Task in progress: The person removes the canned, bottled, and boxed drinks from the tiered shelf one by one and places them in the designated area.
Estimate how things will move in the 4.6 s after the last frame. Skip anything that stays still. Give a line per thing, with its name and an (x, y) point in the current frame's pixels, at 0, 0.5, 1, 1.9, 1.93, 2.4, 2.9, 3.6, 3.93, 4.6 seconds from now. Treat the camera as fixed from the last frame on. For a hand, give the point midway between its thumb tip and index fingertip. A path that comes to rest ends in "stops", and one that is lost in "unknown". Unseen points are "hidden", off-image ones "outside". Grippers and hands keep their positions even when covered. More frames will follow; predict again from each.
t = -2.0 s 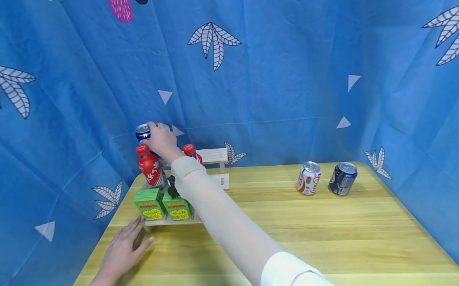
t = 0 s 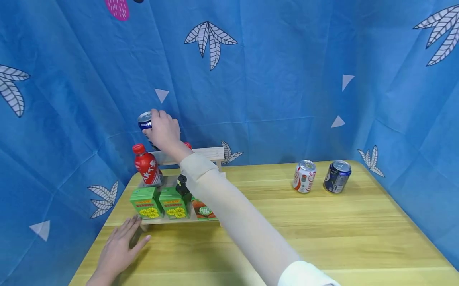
dark blue Pepsi can: (148, 127) (161, 124) (177, 124) (209, 128) (209, 129) (221, 135) (238, 144) (258, 158) (263, 164) (268, 173)
right hand: (151, 121) (162, 114) (178, 113) (207, 118) (208, 118) (220, 125) (237, 135) (258, 150) (263, 156) (268, 165)

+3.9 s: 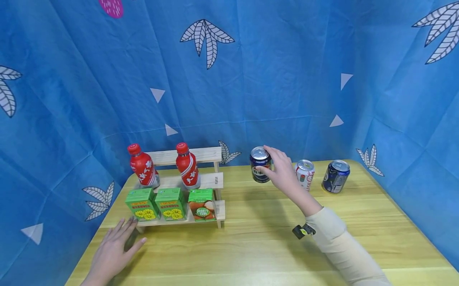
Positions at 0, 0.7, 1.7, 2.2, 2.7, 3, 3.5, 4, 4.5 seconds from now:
dark blue Pepsi can: (261, 164) (266, 173) (267, 177) stops
right hand: (261, 156) (266, 165) (268, 168) (269, 169) (269, 170) (270, 168) (257, 161) (232, 161) (211, 163)

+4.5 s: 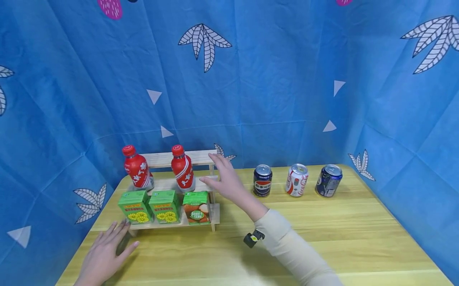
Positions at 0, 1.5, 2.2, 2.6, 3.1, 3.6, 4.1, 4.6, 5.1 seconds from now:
red drink bottle: (183, 169) (182, 169) (183, 169) (185, 169) (193, 168) (204, 170) (215, 170) (229, 172) (247, 177)
right hand: (207, 165) (181, 164) (181, 166) (183, 165) (190, 166) (201, 165) (213, 166) (226, 169) (243, 173)

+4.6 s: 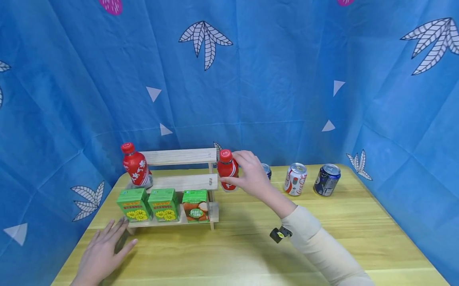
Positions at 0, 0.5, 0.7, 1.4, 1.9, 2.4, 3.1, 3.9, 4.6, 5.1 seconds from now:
red drink bottle: (228, 171) (246, 175) (255, 177) (282, 182) (298, 187) (311, 189) (319, 191) (322, 193) stops
right hand: (226, 168) (243, 171) (252, 173) (279, 180) (297, 184) (309, 186) (317, 188) (322, 189) (323, 189) (329, 185)

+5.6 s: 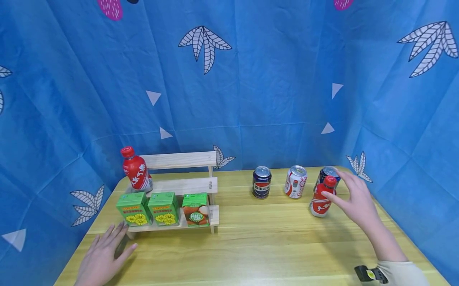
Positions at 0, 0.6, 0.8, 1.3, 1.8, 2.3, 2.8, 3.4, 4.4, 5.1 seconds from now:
right hand: (328, 180) (308, 178) (298, 177) (270, 175) (238, 176) (204, 180) (180, 178) (156, 171) (142, 164) (137, 166)

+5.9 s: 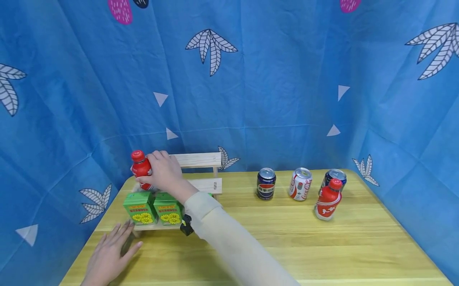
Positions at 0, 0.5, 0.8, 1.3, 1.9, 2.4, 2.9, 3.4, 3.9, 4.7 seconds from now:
red drink bottle: (143, 171) (150, 171) (157, 169) (169, 166) (185, 166) (198, 166) (215, 170) (228, 174) (239, 183) (263, 195)
right hand: (145, 168) (152, 168) (159, 167) (170, 165) (185, 164) (199, 164) (216, 167) (229, 171) (240, 180) (264, 191)

